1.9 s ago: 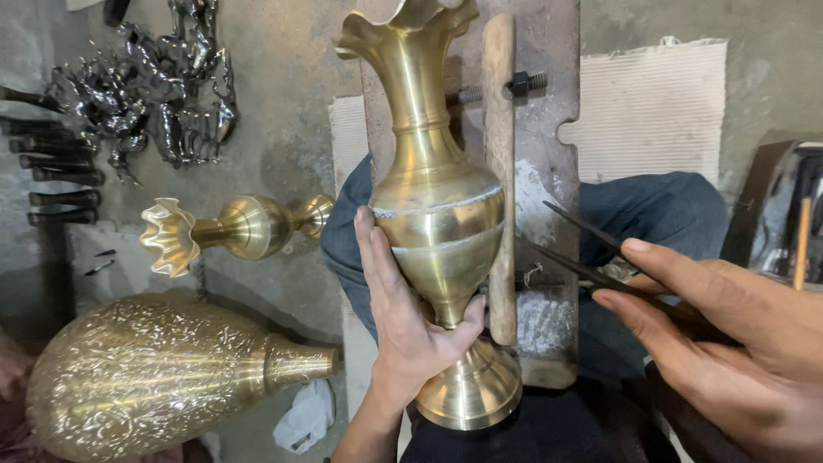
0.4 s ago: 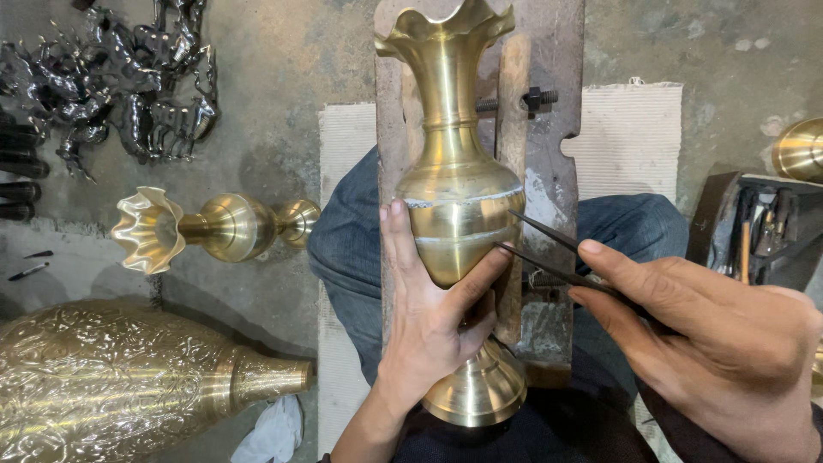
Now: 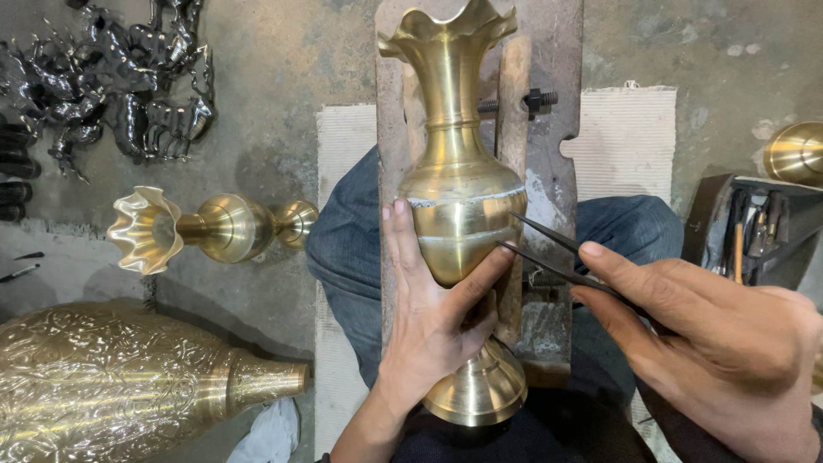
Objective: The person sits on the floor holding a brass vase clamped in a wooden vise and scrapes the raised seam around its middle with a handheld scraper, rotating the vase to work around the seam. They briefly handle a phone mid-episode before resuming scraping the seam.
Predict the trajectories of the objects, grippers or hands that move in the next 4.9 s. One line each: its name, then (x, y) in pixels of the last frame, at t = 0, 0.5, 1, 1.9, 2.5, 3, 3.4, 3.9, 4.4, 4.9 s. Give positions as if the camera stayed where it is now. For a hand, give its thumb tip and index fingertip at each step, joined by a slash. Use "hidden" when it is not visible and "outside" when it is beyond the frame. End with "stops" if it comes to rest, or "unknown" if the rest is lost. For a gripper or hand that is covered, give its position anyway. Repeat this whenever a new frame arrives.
brass vase with fluted rim and seams: (460, 216) (458, 215) (441, 223) (433, 225) (442, 227) (432, 229) (438, 227) (448, 224) (447, 225) (441, 228)
black metal dividers: (585, 270) (579, 276) (513, 291) (505, 262) (519, 295) (513, 288) (522, 287) (576, 298) (564, 254) (553, 241)
left hand: (489, 305)/(507, 250) (496, 308)/(442, 244) (489, 313)/(365, 218) (476, 314)/(360, 223) (489, 311)/(365, 227) (478, 324)/(364, 228) (484, 316)/(367, 226) (486, 307)/(372, 222) (485, 308)/(373, 202) (482, 310)/(370, 215)
right hand: (597, 315)/(593, 240) (585, 307)/(576, 245) (565, 352)/(504, 273) (560, 322)/(513, 261) (556, 357)/(512, 284) (562, 371)/(504, 278) (582, 367)/(520, 284) (556, 329)/(550, 263) (603, 255)/(530, 246) (585, 253)/(566, 237)

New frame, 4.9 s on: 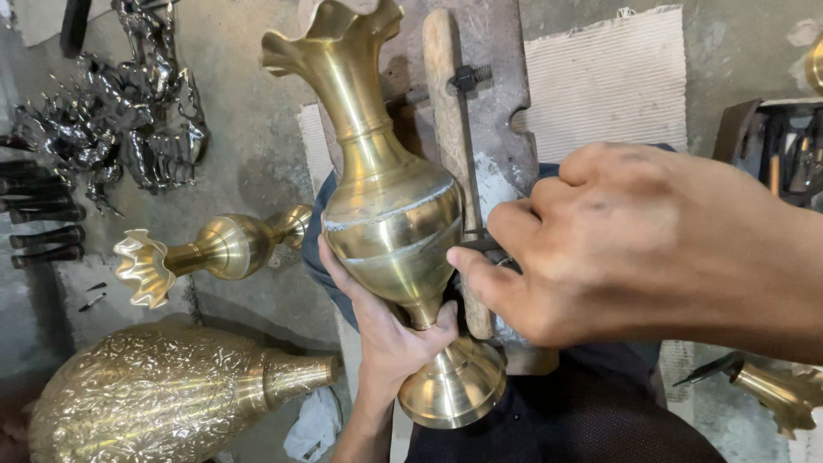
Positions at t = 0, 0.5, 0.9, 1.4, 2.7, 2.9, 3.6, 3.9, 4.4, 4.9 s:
brass vase with fluted rim and seams: (393, 231) (390, 231) (394, 235) (402, 225) (404, 225) (402, 224) (395, 234) (388, 234) (379, 240) (394, 229)
black metal dividers: (486, 240) (480, 240) (480, 250) (621, 258) (533, 276) (534, 275) (479, 297) (464, 295) (472, 301) (484, 302)
left hand: (449, 307)/(317, 232) (444, 307)/(316, 236) (449, 307)/(314, 235) (429, 316)/(360, 225) (461, 308)/(459, 250) (459, 304)/(459, 250) (462, 312)/(314, 252) (456, 326)/(316, 243) (450, 319)/(313, 252) (461, 324)/(325, 241)
right hand: (518, 251)/(502, 233) (503, 254)/(506, 233) (499, 251)/(485, 238) (622, 283)/(595, 205) (527, 302)/(520, 239) (525, 302)/(519, 242) (539, 344)/(460, 286) (508, 350)/(446, 279) (527, 368)/(458, 288) (476, 341)/(480, 293)

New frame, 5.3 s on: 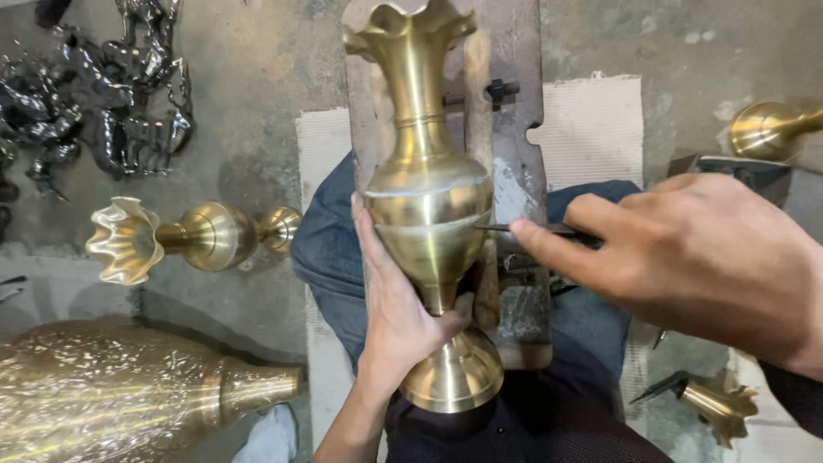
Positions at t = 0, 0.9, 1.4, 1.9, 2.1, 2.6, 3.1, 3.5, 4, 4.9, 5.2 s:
black metal dividers: (559, 233) (542, 209) (536, 210) (627, 244) (623, 250) (593, 238) (573, 244) (571, 243) (566, 244) (505, 272) (512, 269)
left hand: (467, 299)/(351, 208) (469, 296)/(356, 201) (467, 292)/(364, 195) (451, 296)/(375, 215) (449, 298)/(400, 217) (462, 292)/(443, 249) (463, 281)/(493, 232) (463, 283)/(493, 234) (468, 281)/(473, 239) (474, 287)/(352, 211) (476, 283)/(351, 210)
right hand: (590, 259)/(518, 224) (548, 217)/(546, 201) (550, 223)/(554, 203) (614, 281)/(602, 203) (615, 281)/(613, 216) (594, 247)/(601, 201) (565, 269)/(569, 214) (563, 267)/(570, 213) (565, 272)/(560, 218) (544, 322)/(492, 262) (541, 316)/(498, 262)

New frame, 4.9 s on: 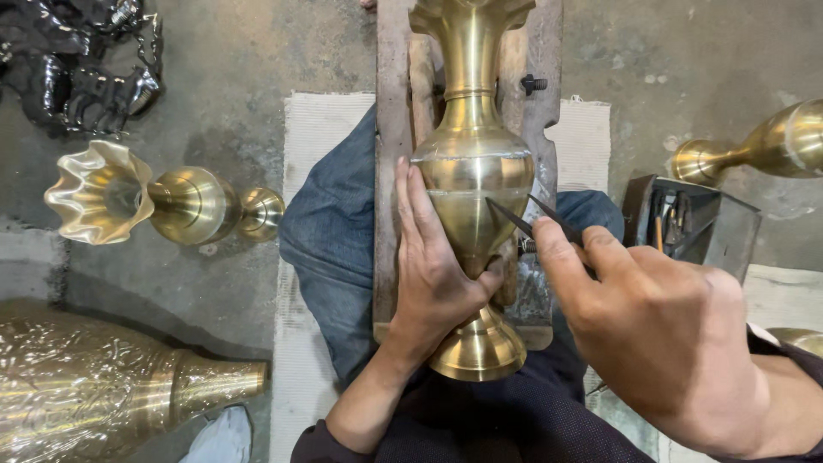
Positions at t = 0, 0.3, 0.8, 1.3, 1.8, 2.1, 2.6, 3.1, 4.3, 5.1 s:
brass vase with fluted rim and seams: (473, 179) (472, 177) (474, 175) (467, 184) (448, 193) (448, 192) (454, 190) (469, 185) (453, 188) (476, 161)
black metal dividers: (559, 231) (563, 231) (595, 224) (587, 196) (595, 172) (593, 173) (593, 176) (676, 210) hidden hidden
scraper with light wooden handle: hidden hidden hidden (659, 303) (659, 303) (659, 303) hidden hidden (651, 330) (685, 261)
left hand: (503, 257)/(407, 166) (507, 253)/(409, 164) (502, 258)/(399, 160) (497, 253)/(404, 154) (483, 263)/(391, 173) (482, 263)/(392, 172) (484, 262)/(398, 168) (495, 266)/(393, 179) (480, 295)/(407, 211) (497, 269)/(409, 180)
right hand: (594, 278)/(549, 222) (587, 274)/(550, 224) (586, 263)/(583, 224) (605, 198)/(555, 197) (596, 176)/(591, 169) (594, 176)/(587, 168) (595, 178)/(587, 169) (636, 221)/(666, 180) (628, 322)/(634, 319) (661, 261)/(742, 228)

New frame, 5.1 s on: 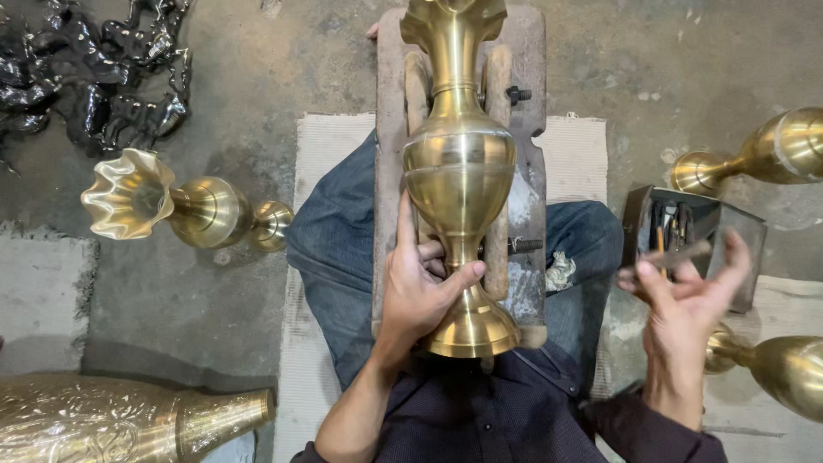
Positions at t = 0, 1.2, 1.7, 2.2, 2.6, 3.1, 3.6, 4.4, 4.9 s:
brass vase with fluted rim and seams: (459, 163) (458, 183) (440, 190) (428, 190) (433, 191) (435, 192) (458, 144) stops
scraper with light wooden handle: (669, 260) (543, 181) (673, 338) (643, 348) (624, 355) (624, 355) (624, 355) hidden hidden
scraper with dark handle: (624, 396) (624, 396) (624, 396) (624, 406) (624, 415) (627, 405) (665, 272) (551, 151) (551, 155)
left hand: (480, 265)/(399, 183) (477, 274)/(401, 195) (470, 288)/(398, 208) (459, 293)/(395, 222) (461, 292)/(399, 220) (464, 293)/(390, 212) (476, 249)/(403, 174) (477, 240)/(406, 164) (478, 242)/(405, 167)
right hand: (647, 262)/(726, 227) (498, 186)/(510, 181) (647, 329)/(657, 316) (618, 368)/(628, 342) (599, 418)/(618, 418) (606, 381)/(624, 395) (638, 265)/(670, 256) (485, 142)/(500, 136) (481, 140)/(494, 165)

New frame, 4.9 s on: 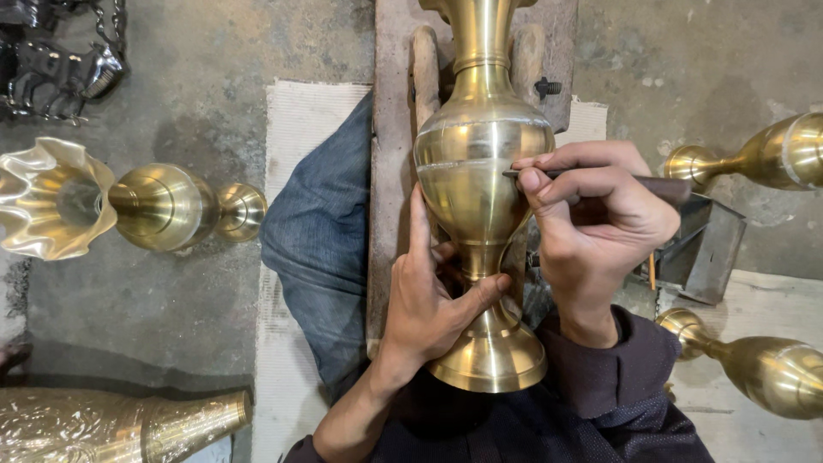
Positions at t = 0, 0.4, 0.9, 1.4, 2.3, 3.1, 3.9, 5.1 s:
scraper with dark handle: (601, 181) (597, 183) (597, 188) (596, 195) (593, 228) (596, 247) (625, 244) (602, 188)
right hand: (526, 163)/(539, 195) (527, 158)/(540, 191) (527, 173)/(544, 197) (522, 181)/(542, 208) (524, 212)/(537, 241) (511, 234)/(533, 257) (548, 232)/(568, 258) (525, 175)/(539, 200)

